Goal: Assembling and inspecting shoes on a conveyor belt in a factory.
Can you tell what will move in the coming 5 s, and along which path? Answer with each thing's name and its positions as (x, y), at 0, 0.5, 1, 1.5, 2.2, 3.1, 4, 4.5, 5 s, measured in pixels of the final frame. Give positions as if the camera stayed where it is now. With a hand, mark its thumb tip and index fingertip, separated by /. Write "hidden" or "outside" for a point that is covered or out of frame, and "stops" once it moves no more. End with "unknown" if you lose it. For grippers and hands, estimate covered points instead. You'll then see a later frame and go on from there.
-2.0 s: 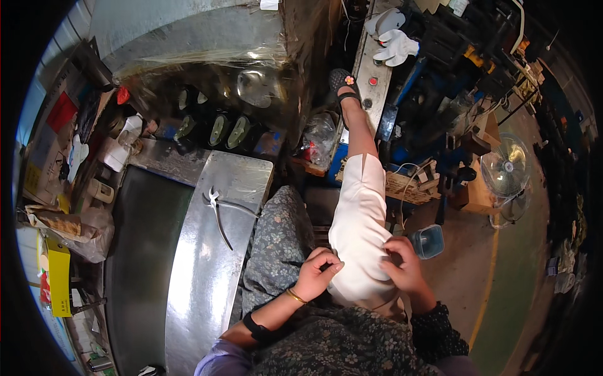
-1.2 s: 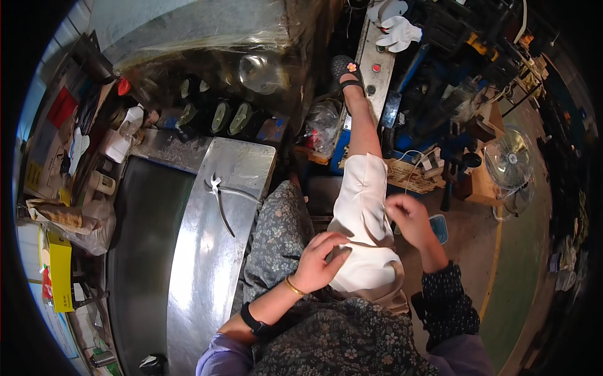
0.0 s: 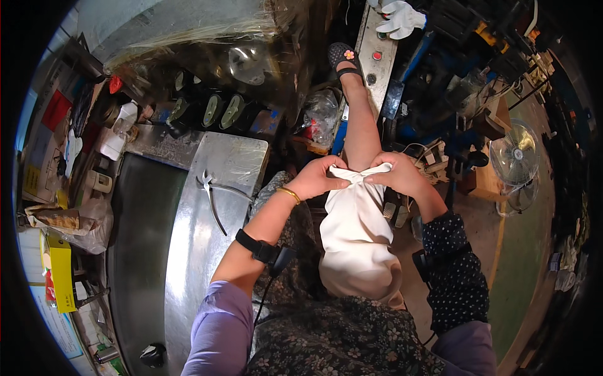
left hand: (347, 181)/(344, 171) (331, 182)/(326, 179) (333, 225)/(331, 225) (343, 251)/(345, 249) (336, 251)/(343, 242) (340, 254)/(343, 248) (336, 249)/(334, 248) stops
right hand: (368, 184)/(370, 173) (390, 192)/(392, 189) (390, 230)/(389, 224) (394, 244)/(395, 239) (399, 244)/(401, 240) (398, 239)/(397, 238) (394, 241)/(395, 240) stops

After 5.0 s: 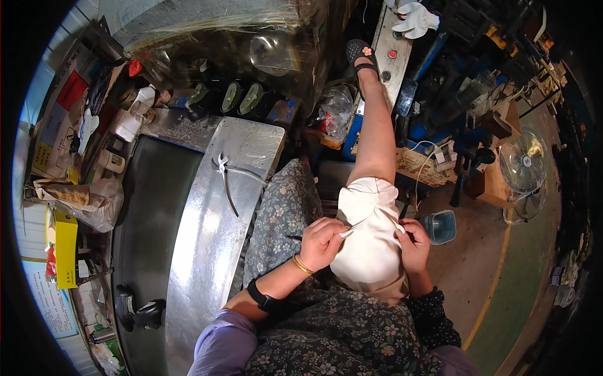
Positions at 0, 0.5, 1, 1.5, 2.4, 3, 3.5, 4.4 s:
black shoe on a last with white insole: (149, 314) (149, 314) (149, 314) (149, 314) (149, 314) (139, 313) hidden (134, 350)
left hand: (346, 233)/(345, 231) (346, 233)/(343, 232) (340, 190)/(339, 190) (364, 128)/(361, 127) (266, 235)/(268, 227) (158, 279)/(157, 305) (207, 308)/(187, 266) (272, 212)/(266, 210)
right hand: (399, 230)/(400, 229) (404, 230)/(400, 228) (407, 184)/(404, 183) (398, 136)/(399, 136) (341, 194)/(337, 192) (397, 190)/(392, 188) (326, 198)/(313, 160) (287, 216)/(287, 196)

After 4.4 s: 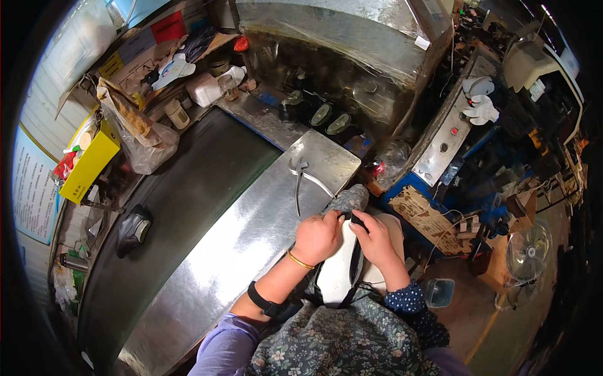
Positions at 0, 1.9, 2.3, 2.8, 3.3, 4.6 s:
black shoe on a last with white insole: (339, 261) (331, 253) (333, 255) (330, 251) (340, 264) (319, 241)
left hand: (341, 220)/(336, 216) (337, 215)/(333, 205) (348, 235)/(337, 208) (343, 225)/(340, 202) (340, 237)/(334, 217) (297, 215)/(318, 219)
right hand: (352, 226)/(356, 212) (349, 215)/(350, 209) (343, 219)/(341, 207) (351, 247)/(351, 237) (352, 248)/(351, 252) (336, 226)/(338, 209)

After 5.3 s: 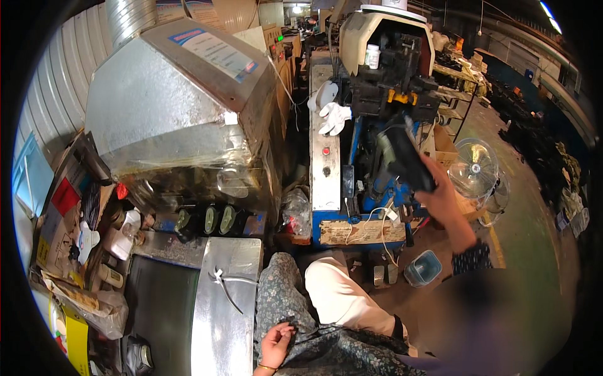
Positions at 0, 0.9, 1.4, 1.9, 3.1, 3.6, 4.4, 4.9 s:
black shoe on a last with white insole: (407, 158) (407, 126) hidden hidden (415, 144) stops
black shoe on a last with white insole: (139, 357) (139, 357) (139, 357) (139, 351) (289, 338) (296, 327) (298, 330) (304, 327)
left hand: (289, 332)/(289, 324) (285, 321)/(287, 316) (214, 354)/(213, 351) (152, 372)/(139, 372) (274, 314)/(260, 295) (265, 292)/(278, 291) (277, 312)/(269, 302) (283, 308)/(274, 299)
right hand: (420, 194)/(419, 158) (402, 151)/(405, 131) unknown

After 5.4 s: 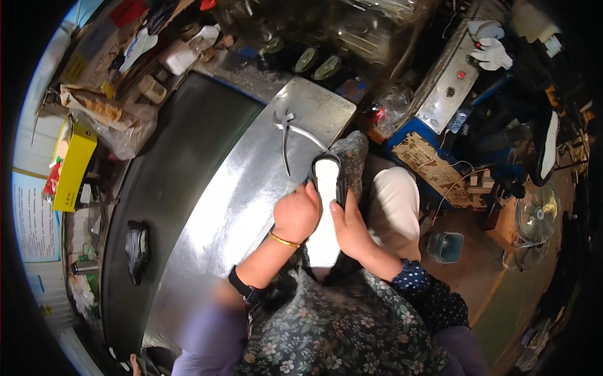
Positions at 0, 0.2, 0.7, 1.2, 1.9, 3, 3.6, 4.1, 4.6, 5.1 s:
black shoe on a last with white insole: (545, 147) (545, 147) (545, 147) (545, 128) (324, 250) (248, 33) (255, 38) stops
black shoe on a last with white insole: (324, 216) (319, 215) (312, 190) (268, 182) (269, 173) (269, 173) (269, 173) (269, 173) (269, 173) (282, 173)
black shoe on a green last: (272, 52) (272, 52) (272, 52) (272, 52) (272, 52) (272, 52) (273, 37) stops
black shoe on a green last: (305, 60) (305, 60) (305, 60) (305, 60) (305, 60) (305, 60) (305, 60) (305, 60) (305, 39) (296, 42)
black shoe on a green last: (328, 69) (328, 69) (328, 69) (328, 69) (328, 69) (328, 69) (328, 69) (328, 69) (328, 69) (321, 38)
left hand: (311, 184)/(306, 187) (311, 197)/(298, 185) (307, 229)/(291, 201) (279, 245)/(266, 215) (283, 237)/(310, 221) (249, 49)/(242, 35) (272, 46)/(263, 32) (295, 49)/(282, 31) (320, 51)/(312, 45) (334, 56)/(331, 44)
right hand: (333, 204)/(344, 190) (326, 205)/(339, 186) (331, 183)/(330, 166) (530, 144)/(549, 130) (371, 251)/(347, 257) (377, 192)/(376, 182) stops

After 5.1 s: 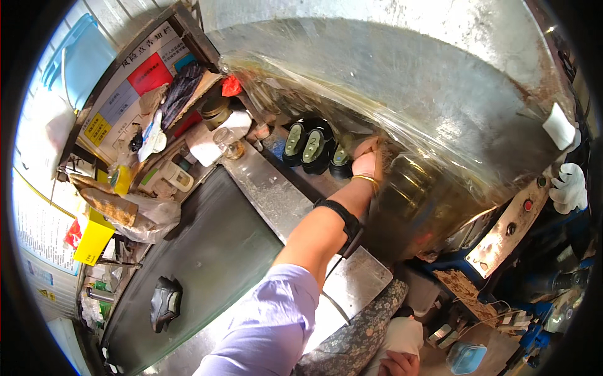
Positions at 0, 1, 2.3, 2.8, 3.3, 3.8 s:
black shoe on a last with white insole: (295, 335) (322, 351) hidden hidden hidden hidden
black shoe on a last with white insole: (166, 303) (166, 303) (166, 303) (166, 303) (166, 303) (181, 285)
black shoe on a green last: (371, 156) (363, 182) stops
left hand: (387, 172)/(384, 154) (315, 370)/(320, 345) (339, 370)/(346, 364) outside/(332, 372) (315, 369)/(323, 364) (183, 308)/(164, 298)
right hand: (389, 366)/(390, 360) outside/(334, 358) unknown

